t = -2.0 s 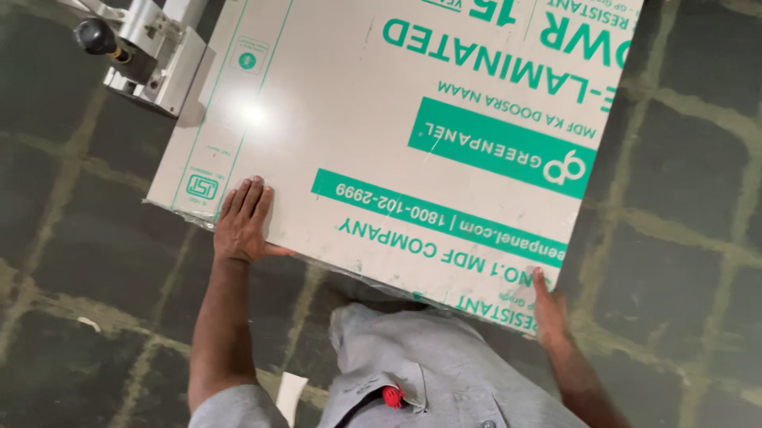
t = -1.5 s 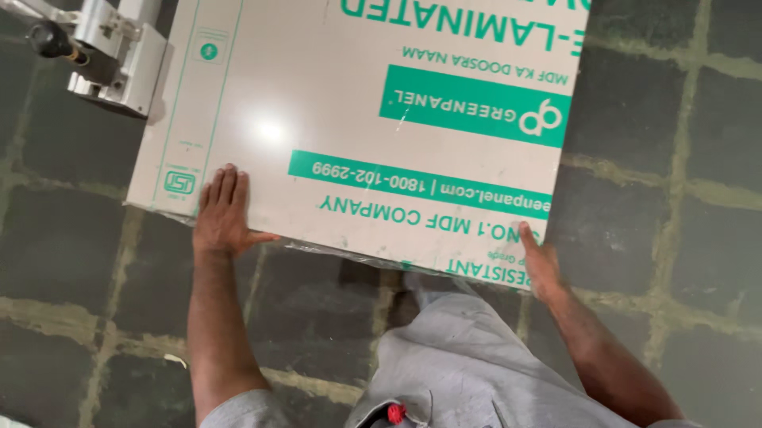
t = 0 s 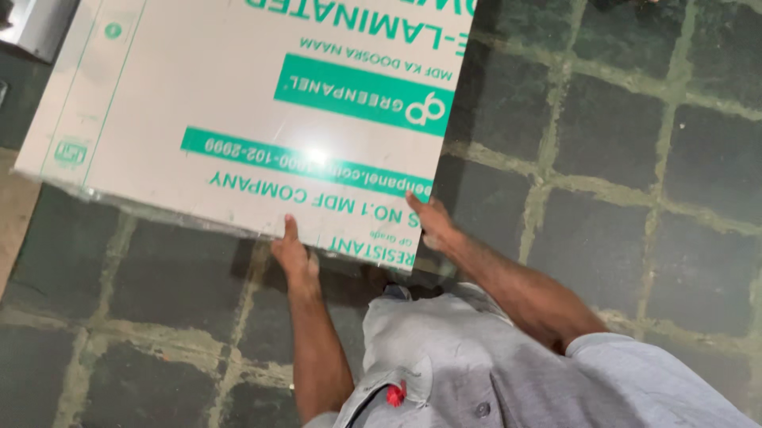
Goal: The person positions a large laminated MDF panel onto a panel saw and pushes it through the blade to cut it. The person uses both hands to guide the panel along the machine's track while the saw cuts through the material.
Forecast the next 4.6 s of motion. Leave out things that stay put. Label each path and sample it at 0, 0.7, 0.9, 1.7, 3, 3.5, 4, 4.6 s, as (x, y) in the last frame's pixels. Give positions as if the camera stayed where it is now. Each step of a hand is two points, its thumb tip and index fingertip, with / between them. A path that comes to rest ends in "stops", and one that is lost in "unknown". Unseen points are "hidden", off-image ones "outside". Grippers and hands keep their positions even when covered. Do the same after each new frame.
left hand: (294, 219)/(292, 214) (290, 217)/(271, 215) (293, 217)/(275, 214) (235, 206)/(201, 185) (201, 216)/(196, 154) (194, 203)/(145, 164) (112, 171)/(99, 179) (114, 172)/(105, 184)
right hand: (410, 197)/(403, 199) (407, 198)/(404, 212) (406, 198)/(406, 214) (415, 196)/(409, 199) (427, 214)/(434, 218) (422, 216)/(431, 222) (422, 209)/(429, 214) (422, 206)/(430, 212)

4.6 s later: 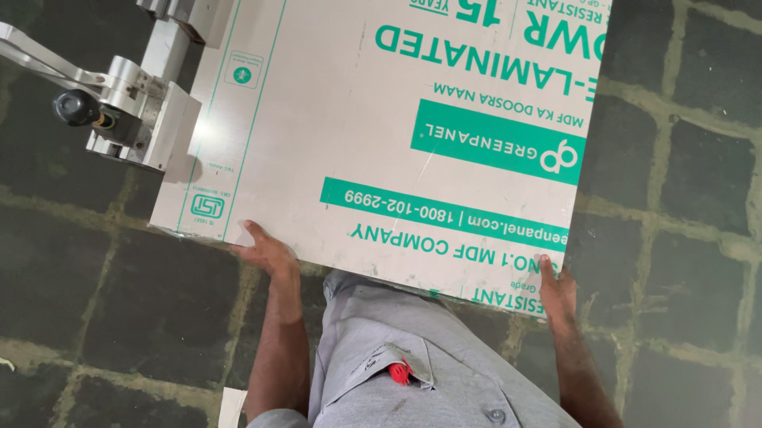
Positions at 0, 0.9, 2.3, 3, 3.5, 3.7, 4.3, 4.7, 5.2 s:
left hand: (248, 221)/(231, 227) (246, 217)/(232, 225) (251, 222)/(239, 219) (391, 251)/(379, 238) (384, 248)/(378, 238) (389, 257)/(378, 246) (398, 247)/(352, 254) (416, 249)/(374, 229) (367, 267)/(358, 215)
right hand: (545, 258)/(544, 259) (543, 257)/(542, 258) (532, 258)/(525, 259) (527, 240)/(513, 240) (528, 241)/(515, 238) (528, 248)/(514, 246) (527, 247)/(514, 248) (526, 246)/(514, 243) (543, 245)/(542, 245)

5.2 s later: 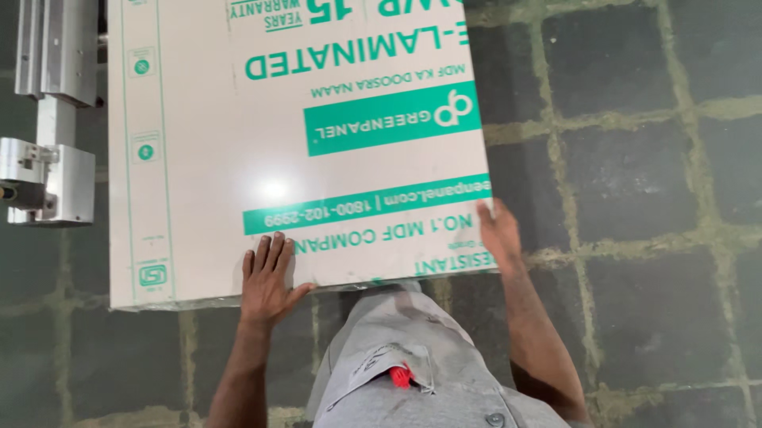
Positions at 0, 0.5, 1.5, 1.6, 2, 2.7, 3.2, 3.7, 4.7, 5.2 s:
large laminated MDF panel with green print: (289, 136) (297, 139) (300, 140) (302, 137) (303, 144) (302, 141) (295, 141) stops
left hand: (315, 283)/(289, 238) (305, 290)/(291, 233) (288, 291)/(263, 250) (289, 289)/(263, 249) (297, 296)/(254, 249) (297, 294)/(245, 245) (296, 294)/(238, 245) (295, 291)/(241, 246) (297, 291)/(237, 240) (306, 287)/(244, 279)
right hand: (479, 200)/(485, 200) (496, 209)/(501, 219) (498, 206)/(502, 220) (499, 205)/(499, 223) (503, 207)/(493, 218) (500, 208)/(495, 217) (495, 201)/(493, 214) (491, 199)/(490, 210) (486, 195)/(484, 203) (475, 201)/(471, 211)

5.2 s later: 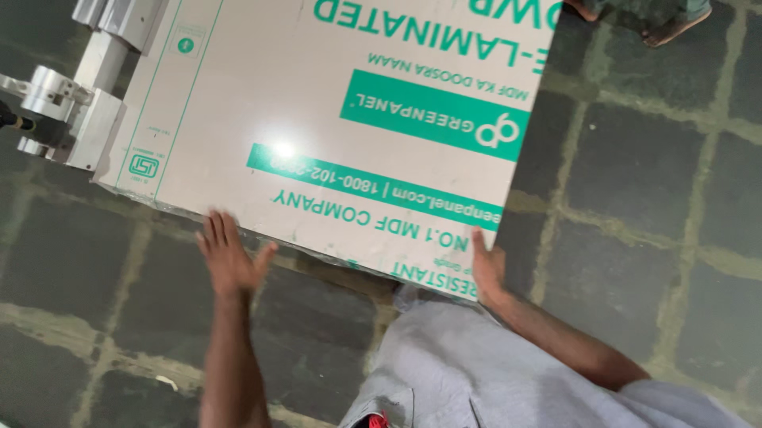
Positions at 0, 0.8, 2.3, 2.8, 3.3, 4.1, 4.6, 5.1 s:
large laminated MDF panel with green print: (327, 93) (327, 103) (329, 101) (330, 93) (332, 94) (346, 98) (341, 100) (339, 97)
left hand: (279, 242)/(224, 207) (410, 254)/(398, 242) (376, 257)/(358, 253) (252, 188)/(221, 168) (260, 191)/(246, 164) (221, 229)/(217, 173) (225, 229)/(200, 161) (227, 228)/(198, 159)
right hand: (477, 231)/(469, 239) (474, 204)/(462, 205) (478, 216)/(470, 220) (495, 222)/(504, 227) (498, 230)/(506, 237) (488, 231)/(498, 250) (498, 239)/(496, 255) (501, 241)/(495, 257)

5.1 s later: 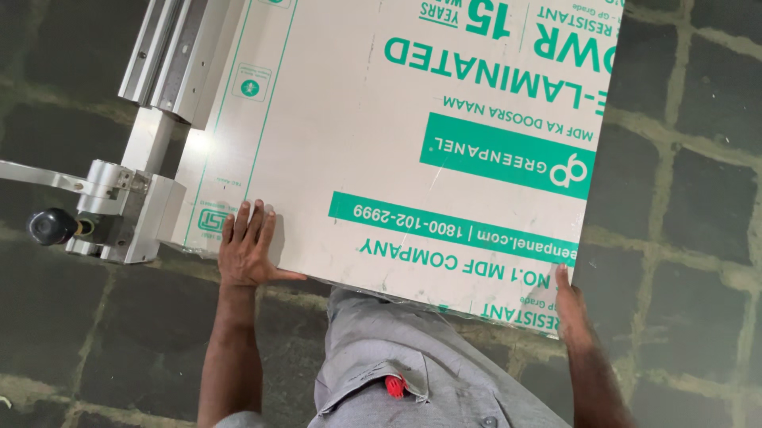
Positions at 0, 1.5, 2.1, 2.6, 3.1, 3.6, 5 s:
large laminated MDF panel with green print: (405, 137) (404, 135) (405, 138) (405, 138) (397, 136) (409, 151) (401, 163)
left hand: (306, 280)/(272, 211) (304, 278)/(269, 210) (302, 280)/(266, 207) (297, 275)/(264, 202) (384, 308)/(375, 287) (455, 280)/(440, 266) (442, 295)/(424, 285)
right hand: (565, 268)/(550, 280) (553, 269)/(554, 269) (553, 268)/(550, 260) (550, 268)/(544, 266) (529, 269)/(520, 265) (521, 249)/(508, 244) (507, 273)/(496, 271)

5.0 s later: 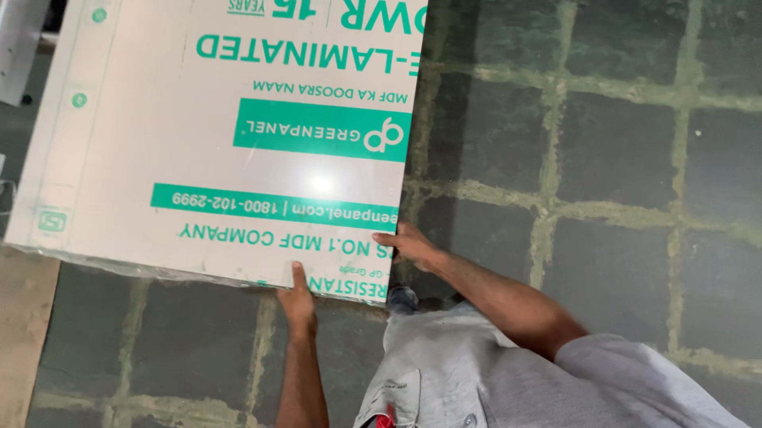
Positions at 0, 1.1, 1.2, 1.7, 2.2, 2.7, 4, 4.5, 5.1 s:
large laminated MDF panel with green print: (220, 122) (233, 122) (219, 117) (225, 128) (238, 118) (254, 124) (241, 123) (234, 119) (226, 124)
left hand: (298, 263)/(293, 257) (174, 267)/(121, 246) (153, 253)/(102, 228) (109, 232)/(91, 210) (113, 242)/(101, 213) (122, 241)/(101, 212) (103, 216)/(65, 226) (124, 208)/(79, 216) (117, 204)/(80, 214)
right hand: (375, 236)/(374, 237) (408, 223)/(431, 227) (405, 224)/(425, 226) (406, 235)/(425, 242) (412, 237)/(434, 249) (407, 229)/(426, 253) (424, 238)/(430, 251) (409, 234)/(415, 241) (406, 228)/(416, 232)

